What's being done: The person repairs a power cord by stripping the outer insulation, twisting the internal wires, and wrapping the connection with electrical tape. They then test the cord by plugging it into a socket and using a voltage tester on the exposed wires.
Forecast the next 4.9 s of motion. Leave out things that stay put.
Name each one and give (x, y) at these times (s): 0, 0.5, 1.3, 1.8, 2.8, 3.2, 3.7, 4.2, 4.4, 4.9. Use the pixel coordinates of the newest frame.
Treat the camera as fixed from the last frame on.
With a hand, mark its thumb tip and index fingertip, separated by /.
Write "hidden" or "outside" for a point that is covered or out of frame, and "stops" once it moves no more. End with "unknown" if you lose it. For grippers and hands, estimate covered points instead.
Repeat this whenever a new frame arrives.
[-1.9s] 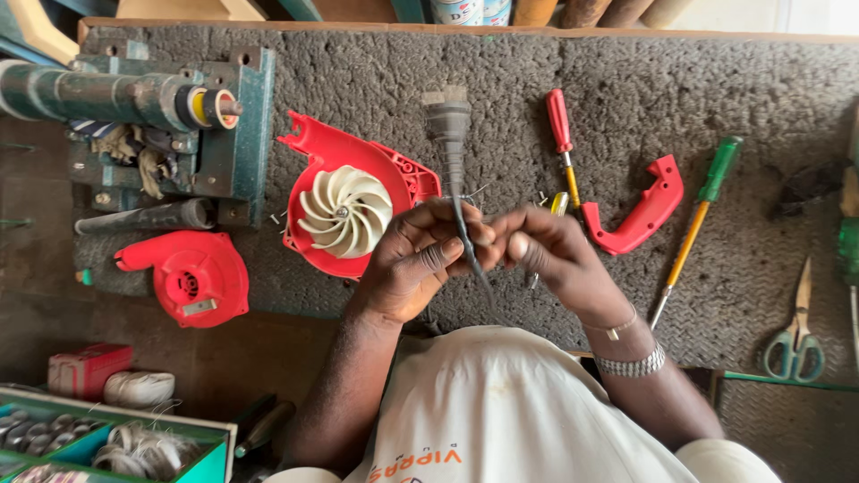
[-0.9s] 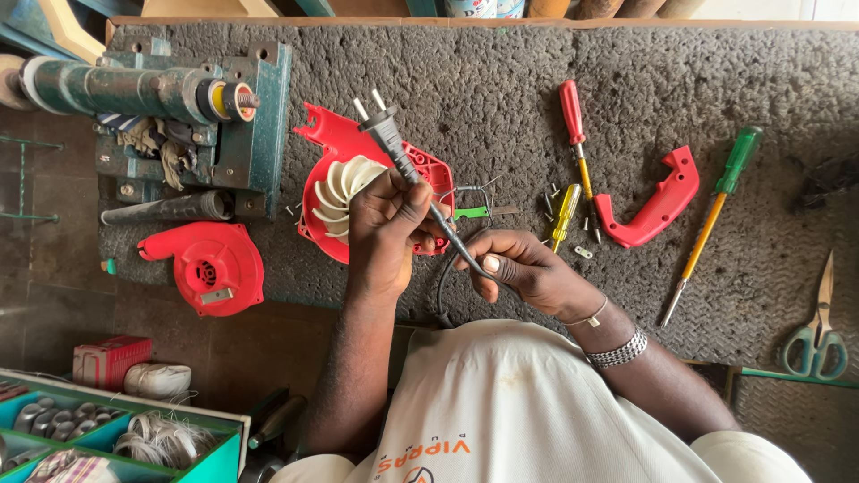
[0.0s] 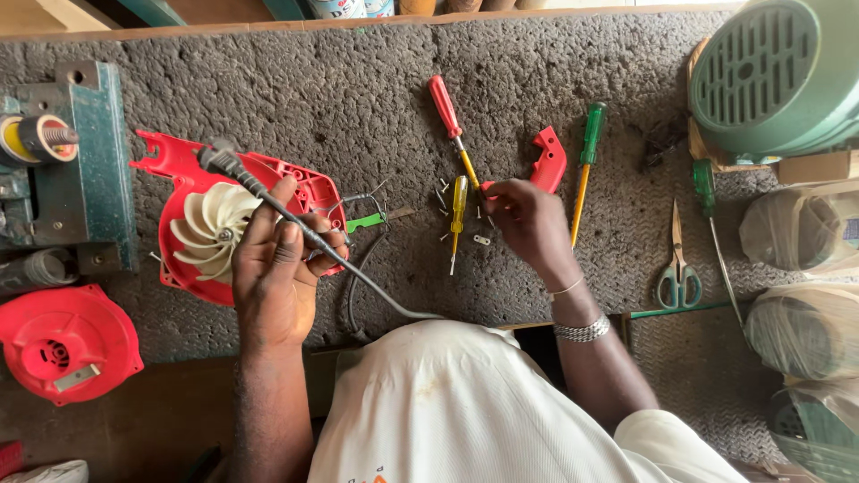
black power cord with plug: (319, 243) (306, 265) (275, 287) (285, 283) (315, 269) (338, 253) (347, 240) (353, 231) stops
green-handled knife: (377, 219) (377, 219) (376, 224) (451, 241) (486, 267) (395, 249) (367, 245) (375, 218) (379, 221) (385, 235)
left hand: (291, 229)/(290, 183) (277, 242)/(289, 208) (232, 271)/(253, 257) (234, 266)/(262, 249) (279, 262)/(291, 215) (300, 232)/(307, 188) (314, 220)/(321, 176) (315, 208)/(327, 185) stops
right hand: (492, 206)/(490, 191) (448, 238)/(454, 225) (410, 225)/(412, 219) (498, 236)/(501, 231) (493, 244)/(482, 227) (412, 219)/(374, 215) (369, 227)/(366, 207) (379, 201)/(377, 181) (375, 207)/(379, 188) (371, 214)/(372, 203)

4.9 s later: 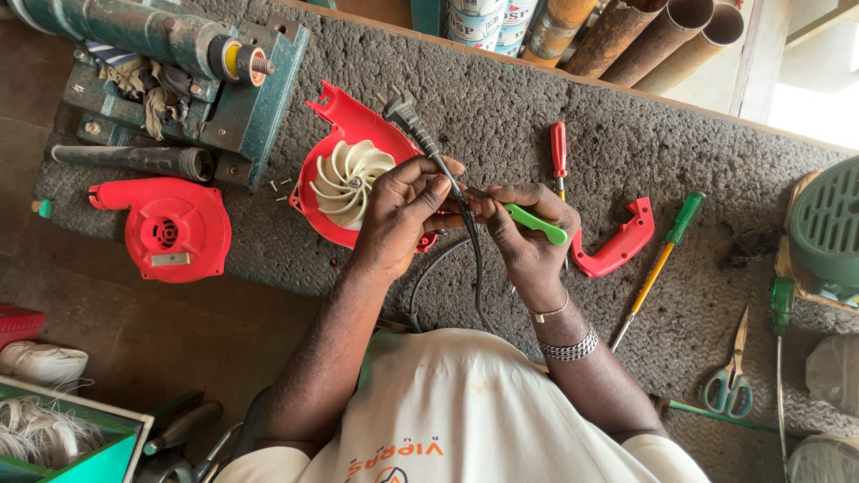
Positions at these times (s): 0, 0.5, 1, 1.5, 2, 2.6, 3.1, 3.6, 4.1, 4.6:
left hand: (445, 181)/(457, 171) (446, 184)/(459, 172) (446, 186)/(461, 162) (447, 185)/(463, 160) (455, 197)/(463, 155) (458, 202)/(470, 170) (451, 190)/(461, 150) (446, 184)/(454, 170) stops

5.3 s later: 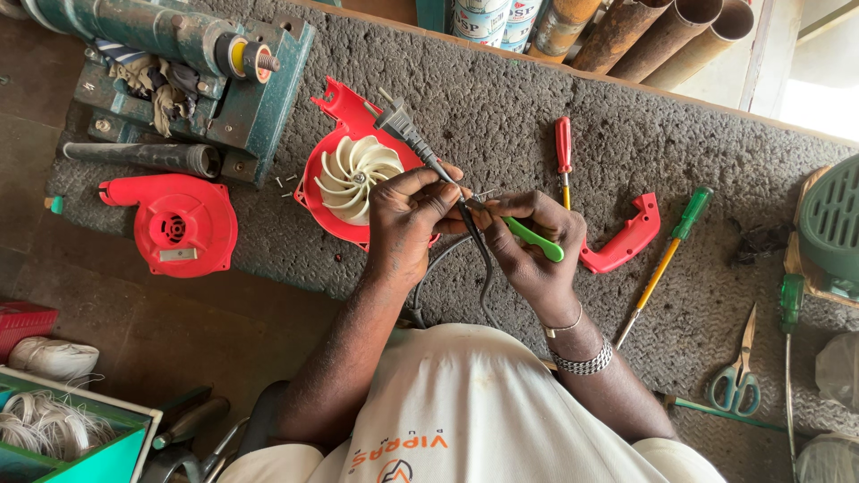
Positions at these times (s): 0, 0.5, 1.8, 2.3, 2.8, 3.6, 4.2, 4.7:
black power cord with plug: (467, 216) (468, 221) (466, 224) (465, 224) (459, 228) (441, 227) stops
green-handled knife: (519, 228) (522, 236) (517, 258) (519, 263) (510, 270) (485, 270) (485, 272) (478, 274)
left hand: (452, 188)/(458, 177) (456, 191)/(461, 180) (455, 189)/(460, 179) (459, 192)/(461, 181) (463, 197)/(462, 189) (447, 194)/(444, 189) stops
right hand: (486, 217)/(493, 211) (491, 223)/(496, 218) (491, 246)/(497, 236) (493, 252)/(497, 243) (485, 253)/(491, 249) (460, 255)/(470, 251) stops

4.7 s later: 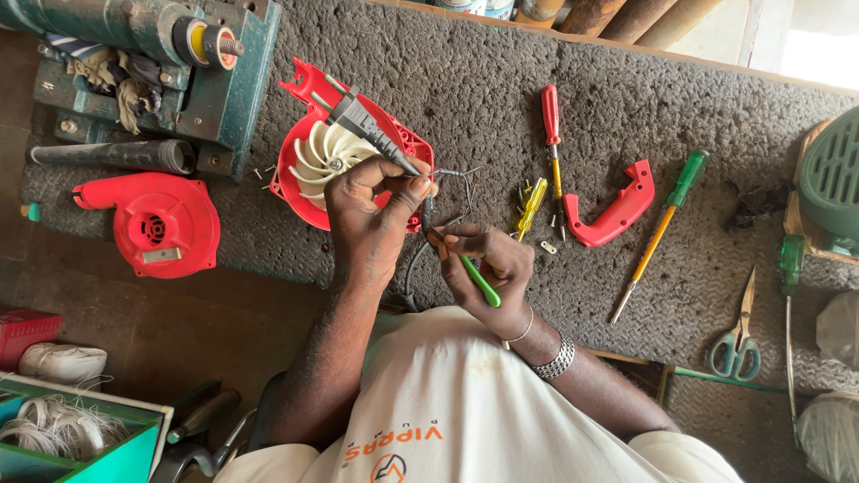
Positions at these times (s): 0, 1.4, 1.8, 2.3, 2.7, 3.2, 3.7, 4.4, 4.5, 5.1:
black power cord with plug: (427, 216) (454, 210) (454, 208) (449, 212) (448, 215) (450, 218) (459, 223) stops
green-handled knife: (470, 266) (505, 241) (504, 239) (491, 251) (491, 257) (496, 260) (511, 252) (511, 245) (511, 245) (505, 252)
left hand: (426, 180)/(424, 177) (437, 186)/(446, 176) (439, 187)/(446, 178) (433, 185)/(439, 178) (435, 187)/(439, 182) (433, 184)/(439, 180) (441, 186)/(447, 182) stops
right hand: (448, 253)/(455, 247) (472, 217)/(494, 220) (472, 214)/(489, 217) (461, 219)/(476, 224) (463, 227)/(477, 229) (464, 228)/(478, 232) (475, 225)/(489, 233) (480, 219)/(496, 225) (479, 218)/(495, 224) (471, 223)/(488, 227)

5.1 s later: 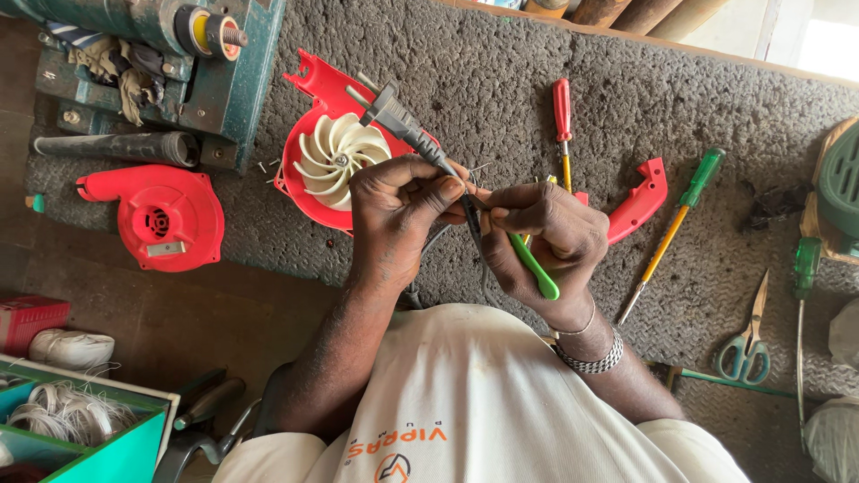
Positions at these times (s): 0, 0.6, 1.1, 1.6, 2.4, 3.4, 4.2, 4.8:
black power cord with plug: (471, 213) (468, 213) (473, 214) (461, 212) (455, 208) (462, 212) (468, 199) (479, 189)
green-handled knife: (521, 248) (520, 256) (527, 262) (511, 267) (498, 272) hidden (588, 231) hidden
left hand: (457, 179)/(460, 171) (455, 179)/(458, 173) (461, 181)/(463, 172) (453, 182)/(457, 175) (444, 174)/(447, 171) (457, 186)/(465, 144) (456, 198)/(464, 148) (464, 199)/(475, 158)
right hand: (484, 218)/(503, 222) (485, 229)/(502, 231) (491, 230)/(506, 239) (481, 239)/(497, 246) (468, 252)/(482, 254) (543, 206)/(547, 190) (469, 223)/(481, 218) (495, 191)/(500, 182)

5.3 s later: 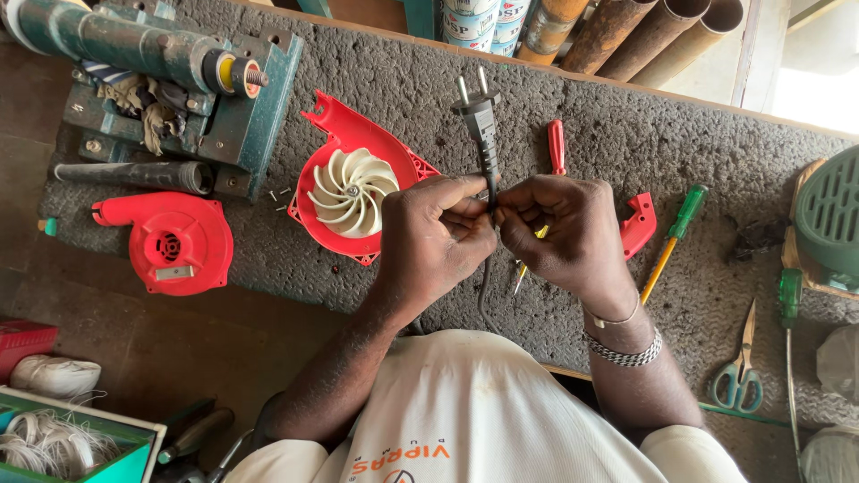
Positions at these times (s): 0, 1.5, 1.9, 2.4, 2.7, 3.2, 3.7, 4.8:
left hand: (486, 218)/(490, 178) (483, 230)/(481, 181) (476, 236)/(477, 182) (482, 232)/(478, 186) (476, 224)/(473, 182) (473, 214)/(480, 174) (476, 216)/(482, 177) (476, 228)/(472, 172)
right hand: (501, 217)/(503, 204) (495, 231)/(497, 223) (492, 233)/(495, 227) (495, 225)/(498, 219) (485, 225)/(490, 214) (501, 205)/(495, 197) (504, 203)/(493, 199) (487, 230)/(491, 219)

